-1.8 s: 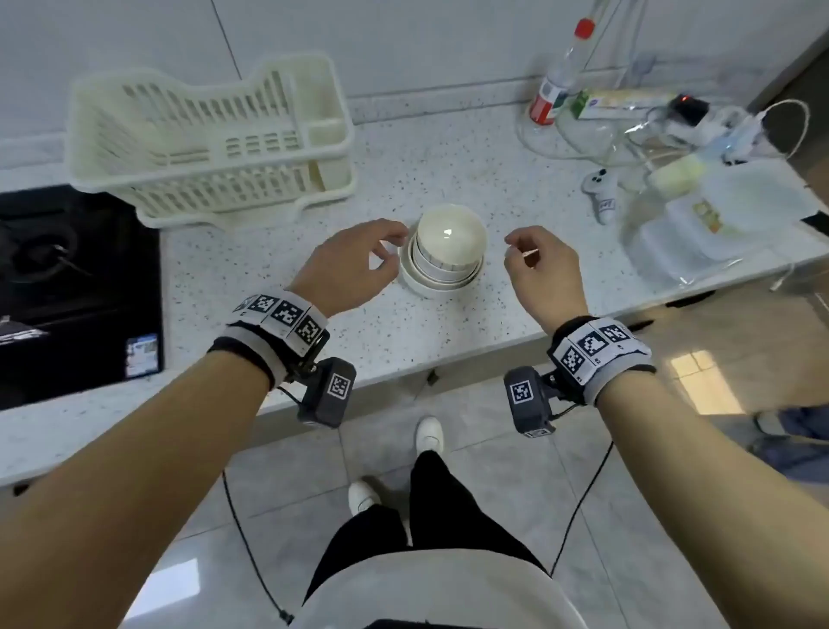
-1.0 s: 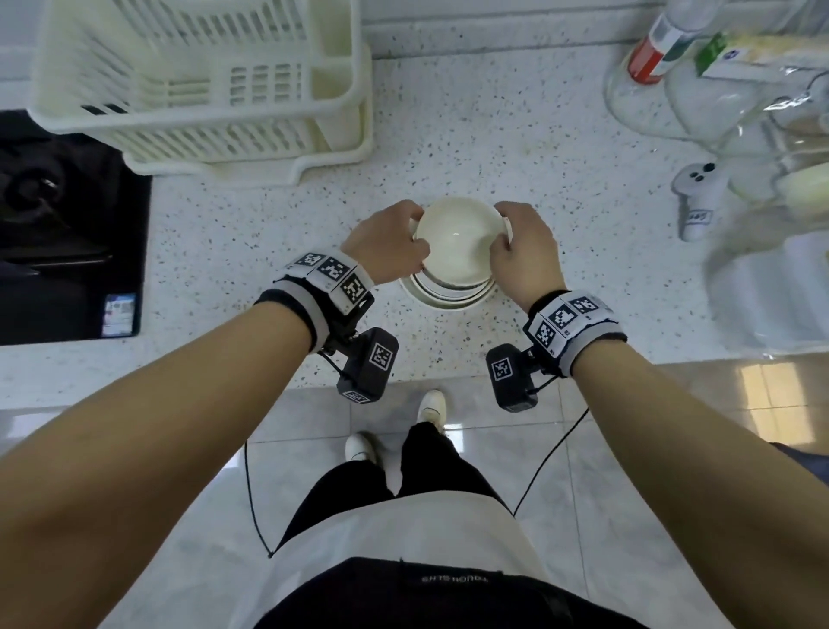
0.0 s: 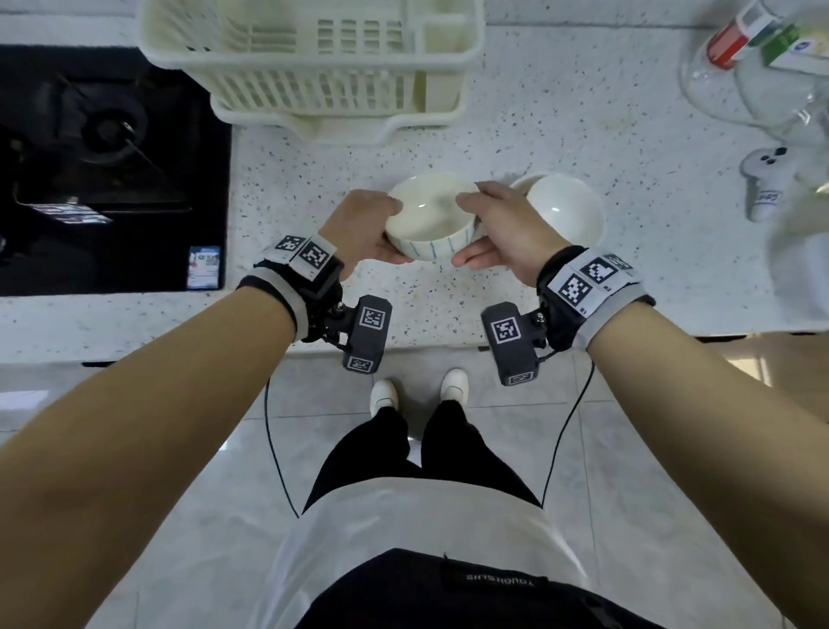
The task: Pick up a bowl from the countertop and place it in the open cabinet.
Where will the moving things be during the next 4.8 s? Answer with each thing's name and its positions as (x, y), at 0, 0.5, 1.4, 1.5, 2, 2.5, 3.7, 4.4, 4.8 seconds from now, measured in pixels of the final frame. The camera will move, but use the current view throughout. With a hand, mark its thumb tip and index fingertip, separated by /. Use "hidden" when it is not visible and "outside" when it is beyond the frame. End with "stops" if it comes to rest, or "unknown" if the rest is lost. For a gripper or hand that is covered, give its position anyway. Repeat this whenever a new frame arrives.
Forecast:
cream bowl with blue stripes: (431, 217) (427, 252) (421, 254) (421, 254) (421, 254) (421, 254) (421, 254) (421, 254) (446, 275)
gray cabinet door: (564, 351) (564, 351) (564, 351) (564, 351) (549, 346) (599, 387) (662, 423) (688, 404) (688, 404)
left hand: (397, 208)/(401, 212) (398, 255)/(402, 236) (451, 376)/(465, 341) (450, 378)/(469, 337) (443, 367)/(472, 335) (518, 444)/(543, 421) (542, 455)/(553, 436) (402, 267)/(383, 258) (416, 286)/(419, 276)
right hand: (462, 196)/(459, 195) (458, 267)/(458, 249) (515, 377)/(503, 373) (510, 376)/(502, 369) (486, 356)/(493, 348) (527, 453)/(525, 438) (657, 526)/(702, 511) (468, 278)/(479, 256) (478, 294)/(477, 277)

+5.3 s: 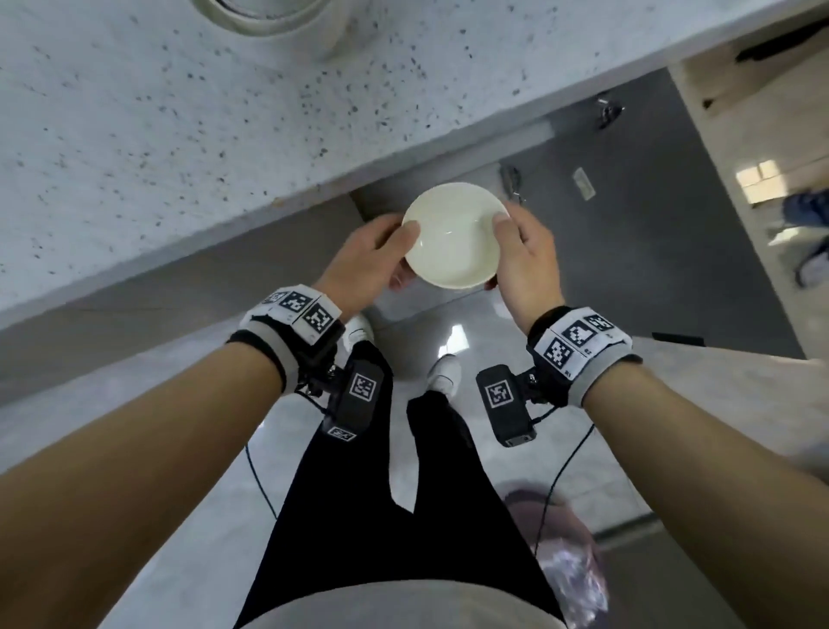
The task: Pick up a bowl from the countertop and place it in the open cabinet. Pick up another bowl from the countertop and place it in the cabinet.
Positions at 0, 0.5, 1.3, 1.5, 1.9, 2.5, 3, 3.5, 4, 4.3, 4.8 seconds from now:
cream bowl with blue stripes: (456, 235) (498, 159) (494, 126) stops
small white bowl: (269, 6) (269, 6) (269, 6) (269, 6) (269, 6) (269, 6) outside outside (432, 99) (531, 247) (461, 239)
left hand: (412, 224)/(420, 230) (472, 168)/(461, 158) (471, 171)/(465, 158) (477, 212)/(485, 195) (430, 210)/(454, 185) outside outside outside (328, 10)/(417, 101) (482, 234)/(496, 269) (432, 250)/(438, 253)
right hand: (502, 218)/(478, 204) (522, 164)/(515, 155) (518, 162)/(518, 151) (523, 202)/(514, 186) (503, 194)/(481, 160) outside outside outside (515, 76)/(480, 79) (571, 263)/(548, 225) (485, 246)/(486, 231)

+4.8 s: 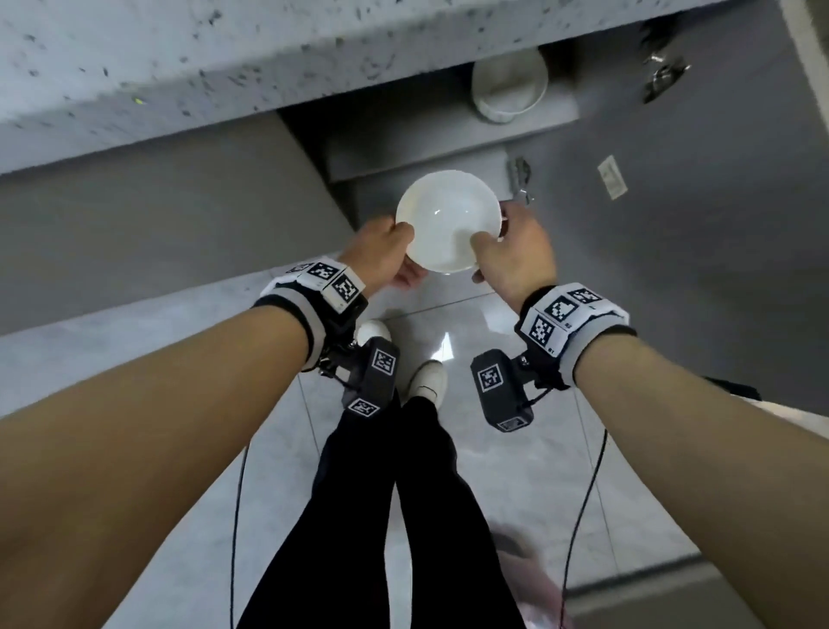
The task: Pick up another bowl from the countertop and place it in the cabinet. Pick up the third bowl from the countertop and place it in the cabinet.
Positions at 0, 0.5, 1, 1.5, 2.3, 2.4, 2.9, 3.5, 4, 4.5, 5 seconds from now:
small white bowl: (448, 220) (409, 103) stops
cream bowl with blue stripes: outside outside outside outside outside outside outside hidden outside (673, 160) (539, 208)
left hand: (407, 230)/(416, 237) (389, 212)/(386, 188) (377, 220)/(388, 203) (310, 117)/(364, 69) outside outside outside unknown
right hand: (481, 234)/(485, 215) (428, 126)/(430, 126) (432, 135)/(428, 127) (456, 25)/(405, 1) outside outside outside unknown

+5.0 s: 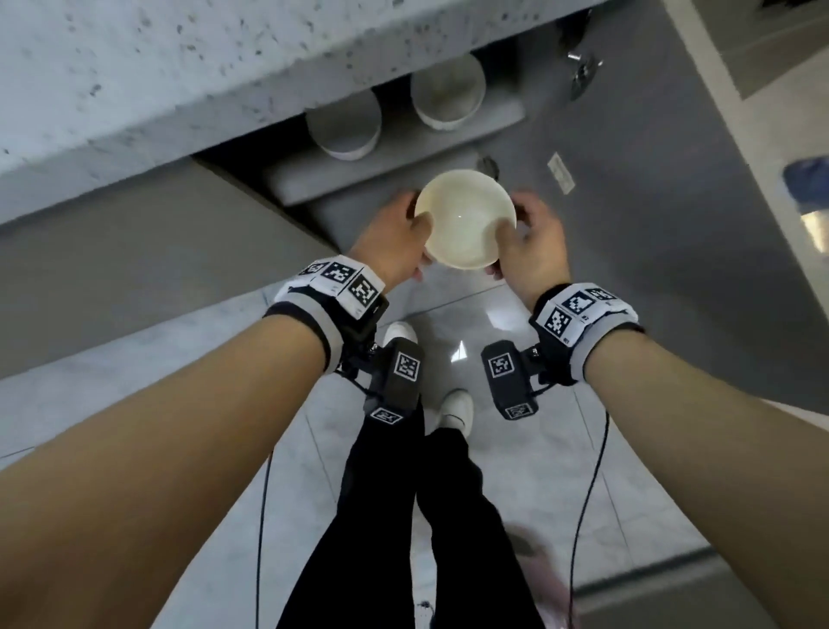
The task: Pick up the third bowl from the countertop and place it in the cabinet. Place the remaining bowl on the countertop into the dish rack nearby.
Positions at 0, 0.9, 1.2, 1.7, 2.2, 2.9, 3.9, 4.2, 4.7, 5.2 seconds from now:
cream bowl with blue stripes: (465, 218) (450, 73) (448, 76) (448, 80) (448, 80) hidden hidden hidden hidden hidden
left hand: (421, 215)/(423, 200) (422, 135)/(414, 102) (425, 135)/(410, 94) (394, 236)/(419, 208) outside outside unknown
right hand: (504, 223)/(499, 200) (485, 79)/(491, 61) (479, 74)/(488, 71) (466, 202)/(454, 200) outside outside unknown

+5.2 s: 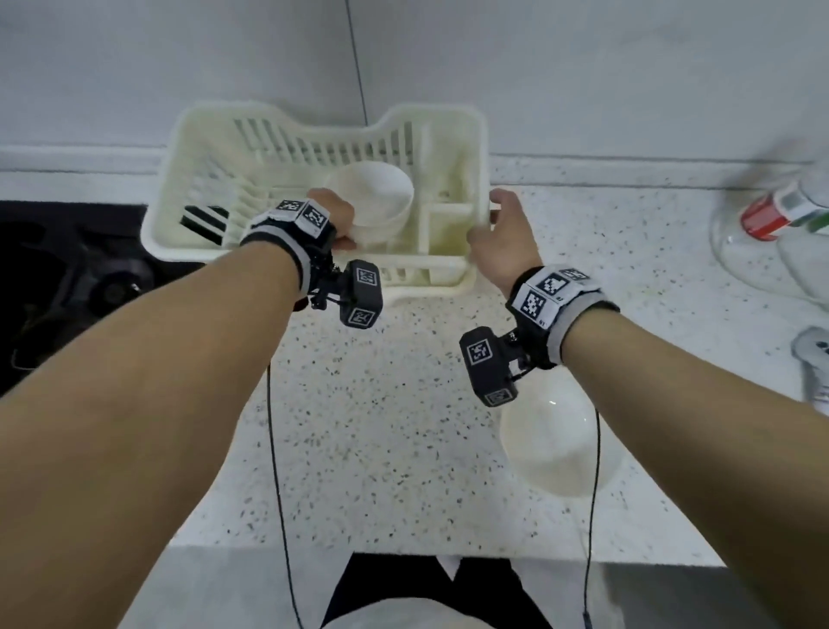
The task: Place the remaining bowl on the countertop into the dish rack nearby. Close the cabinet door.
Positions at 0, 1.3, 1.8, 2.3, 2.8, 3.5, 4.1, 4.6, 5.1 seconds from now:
large white bowl: (558, 434) (560, 432) (406, 347) (248, 152) (267, 193) (267, 213) hidden hidden hidden
gray cabinet door: (667, 597) (667, 597) (667, 597) (667, 597) (667, 597) (667, 597) (667, 597) outside outside
left hand: (345, 213)/(343, 216) (507, 443)/(502, 422) (347, 383)/(363, 395) (213, 186)/(232, 206) (268, 230)/(245, 232) (483, 319)/(501, 273) (604, 580)/(607, 524) outside/(572, 574) outside/(568, 571)
right hand: (477, 230)/(488, 197) (620, 437)/(599, 403) (482, 299)/(462, 312) (411, 238)/(408, 214) (410, 236)/(406, 219) (555, 311)/(547, 279) outside outside outside

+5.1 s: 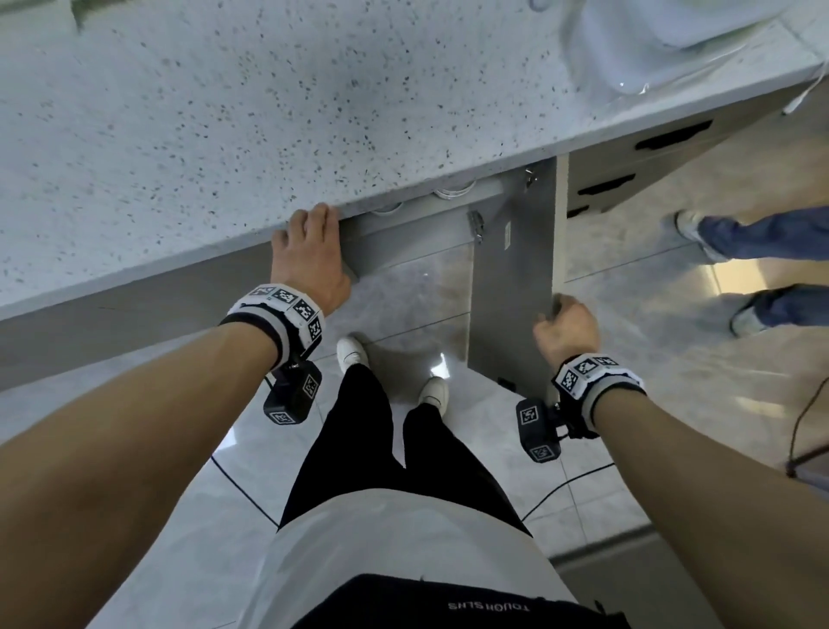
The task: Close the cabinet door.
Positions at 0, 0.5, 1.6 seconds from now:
gray cabinet door: (521, 272) (420, 230) (339, 221)
left hand: (339, 277)/(328, 215) (289, 272)/(291, 214) (242, 215)/(265, 199)
right hand: (543, 318)/(544, 317) (413, 256)/(428, 246) (340, 160)/(328, 145)

